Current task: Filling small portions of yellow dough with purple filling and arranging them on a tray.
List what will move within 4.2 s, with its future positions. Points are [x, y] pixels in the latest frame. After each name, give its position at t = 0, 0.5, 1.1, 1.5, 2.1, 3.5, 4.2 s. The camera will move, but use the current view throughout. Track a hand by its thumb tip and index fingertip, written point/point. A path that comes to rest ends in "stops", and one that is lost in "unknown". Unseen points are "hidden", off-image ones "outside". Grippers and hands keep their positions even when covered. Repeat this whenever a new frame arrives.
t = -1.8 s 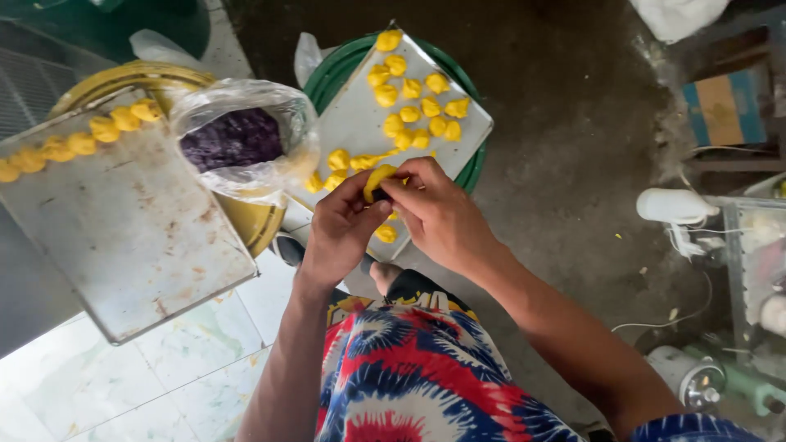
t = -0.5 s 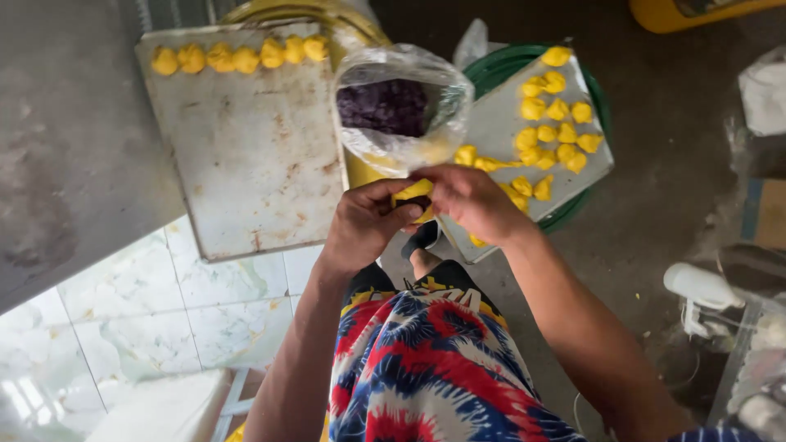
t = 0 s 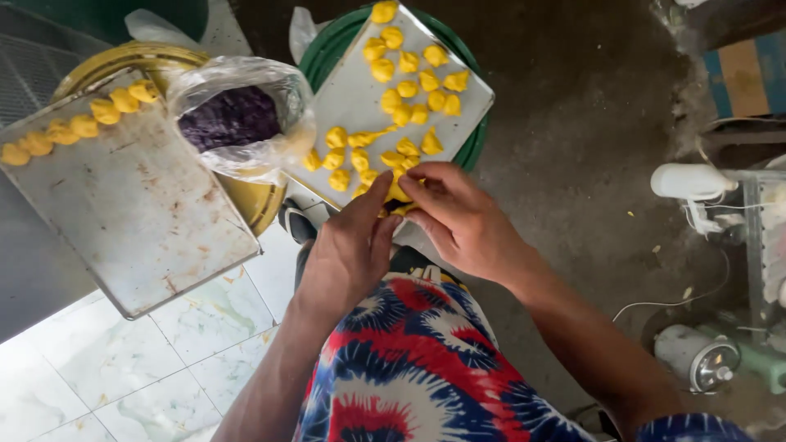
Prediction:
yellow dough piece: [397, 199] [469, 206] [363, 211] [361, 233] [418, 229] [54, 183] [26, 180]
yellow dough piece: [361, 140] [361, 140] [361, 140] [361, 140] [361, 140] [361, 140] [383, 134]
left hand: [392, 221]/[384, 171] [455, 224]/[447, 192] [389, 222]/[362, 213] [392, 248]/[367, 217] [420, 237]/[416, 219] [67, 184]/[48, 181] [372, 144]/[373, 129]
right hand: [407, 215]/[395, 179] [474, 201]/[452, 198] [388, 208]/[375, 187] [383, 248]/[368, 224] [432, 241]/[417, 215] [403, 272]/[410, 262] [432, 293]/[433, 277]

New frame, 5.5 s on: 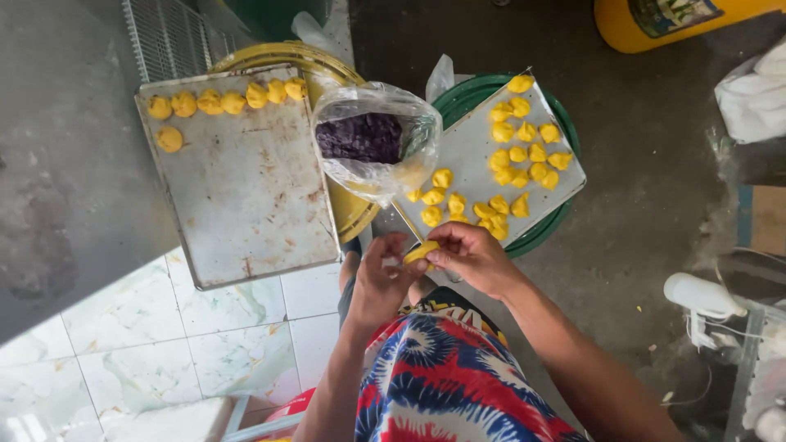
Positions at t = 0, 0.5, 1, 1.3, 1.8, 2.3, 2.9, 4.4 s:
yellow dough piece: [420, 252] [291, 307] [286, 308] [293, 314] [348, 232] [548, 252] [588, 299] [605, 333]
purple filling portion: hidden hidden hidden [390, 149] [408, 195] [555, 257] [586, 307] hidden
left hand: [428, 265]/[409, 241] [297, 315]/[294, 307] [289, 319]/[289, 310] [294, 323]/[294, 314] [355, 242]/[349, 226] [529, 271]/[542, 236] [589, 312]/[597, 279] [592, 334]/[593, 312]
right hand: [429, 261]/[423, 245] [350, 162]/[353, 142] [394, 162]/[392, 149] [381, 151]/[388, 146] [408, 194]/[402, 180] [566, 280]/[562, 266] [593, 321]/[588, 273] [615, 353]/[630, 330]

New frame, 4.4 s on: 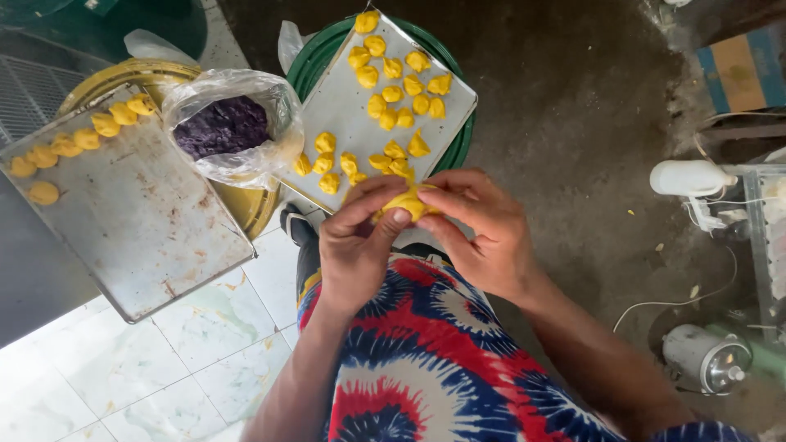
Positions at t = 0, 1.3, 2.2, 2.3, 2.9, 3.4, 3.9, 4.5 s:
yellow dough piece: [43, 193] [43, 193] hidden hidden [24, 188] [35, 188] stops
yellow dough piece: [407, 203] [264, 216] [43, 175] [30, 175] [30, 175] [48, 176] [27, 176] [54, 171]
left hand: [406, 210]/[402, 188] [282, 234]/[278, 198] [43, 179]/[33, 152] [21, 175]/outside [29, 201]/[11, 185] [65, 192]/[61, 174] [80, 181]/[41, 156] [326, 159]/[328, 138]
right hand: [426, 220]/[419, 189] [273, 223]/[251, 227] [300, 263]/[310, 259] [293, 263]/[302, 260] [288, 266]/[297, 262] [284, 265]/[293, 262] [293, 275]/[300, 270] [427, 255]/[428, 249]

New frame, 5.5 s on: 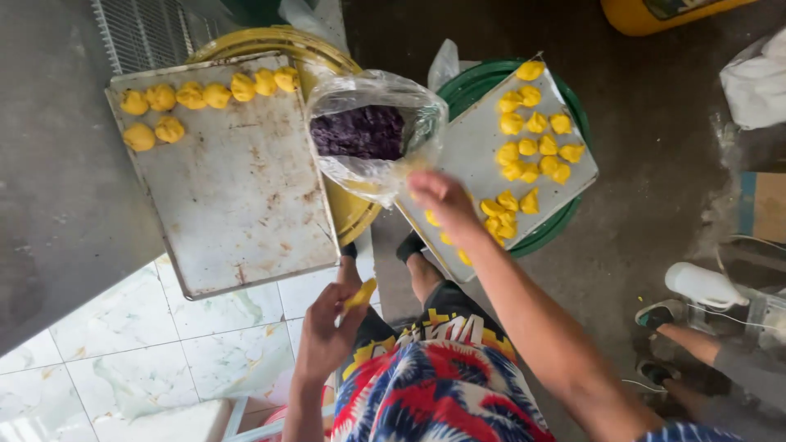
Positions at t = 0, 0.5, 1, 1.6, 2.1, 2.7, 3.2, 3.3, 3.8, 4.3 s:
yellow dough piece: [360, 295] [310, 355] [359, 287] [497, 212] [539, 247] [353, 230] [348, 225] [376, 233] [592, 347] [610, 366]
purple filling portion: hidden hidden [407, 140] [539, 233] [568, 261] [346, 243] [355, 234] [386, 242] hidden hidden
left hand: [362, 314]/[361, 301] [309, 370]/[311, 349] [357, 295]/[353, 271] [500, 229]/[501, 203] [560, 280]/[559, 244] [355, 250]/[352, 222] [345, 238]/[345, 217] [378, 242]/[376, 220] [615, 385]/[619, 345] outside/[647, 407]
right hand: [414, 197]/[408, 187] [389, 135]/[396, 122] [413, 137]/[411, 127] [542, 244]/[543, 214] [568, 267]/[573, 250] [415, 183]/[409, 166] [363, 228]/[353, 195] [385, 268]/[383, 220] [619, 395]/[639, 366] [644, 399]/[647, 385]

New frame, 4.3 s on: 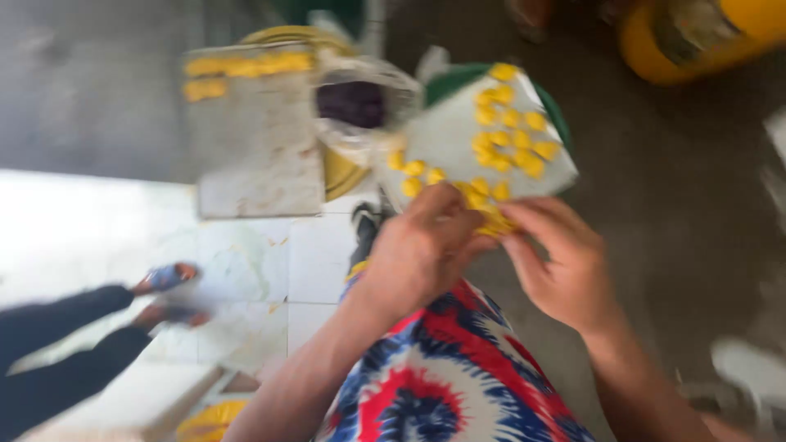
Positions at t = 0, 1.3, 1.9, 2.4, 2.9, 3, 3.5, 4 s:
yellow dough piece: [494, 221] [381, 138] [224, 87] [226, 99] stops
yellow dough piece: [435, 177] [435, 177] [435, 177] [435, 177] [435, 177] [435, 177] [435, 177] [443, 196]
left hand: [494, 244]/[490, 213] [351, 128]/[354, 128] [218, 93]/[214, 85] [203, 97]/[207, 82] [212, 93]/[200, 64] [226, 97]/[213, 70] [231, 104]/[222, 83] [282, 212]/[274, 188]
right hand: [508, 232]/[502, 208] [351, 129]/[346, 107] [346, 149]/[350, 139] [345, 151]/[350, 141] [339, 149]/[344, 142] [339, 152]/[343, 145] [345, 164]/[348, 160] [434, 198]/[445, 186]

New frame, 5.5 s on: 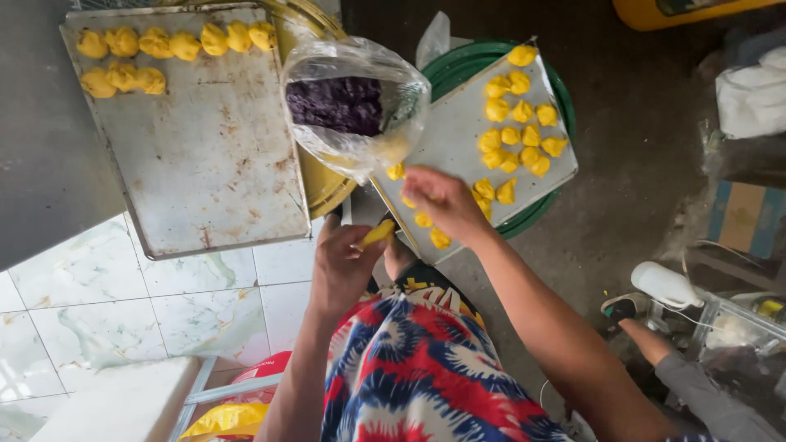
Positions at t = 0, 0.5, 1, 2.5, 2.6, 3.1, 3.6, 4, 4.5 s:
yellow dough piece: [377, 233] [282, 258] [469, 195] [418, 239] [426, 245] [487, 258] [430, 263] [283, 153] [196, 88]
purple filling portion: hidden [373, 105] [481, 217] hidden hidden hidden hidden hidden hidden
left hand: [388, 243]/[380, 234] [284, 268]/[283, 253] [453, 204]/[466, 190] [409, 260]/[424, 247] [413, 265]/[428, 237] [514, 297]/[492, 219] [446, 272]/[445, 248] [283, 177]/[293, 161] [183, 85]/[180, 76]
right hand: [407, 190]/[407, 174] [367, 114]/[369, 99] [478, 228]/[487, 209] [439, 265]/[422, 250] [436, 260]/[431, 247] [509, 283]/[512, 272] [453, 273]/[449, 259] [314, 204]/[304, 166] [380, 233]/[386, 224]

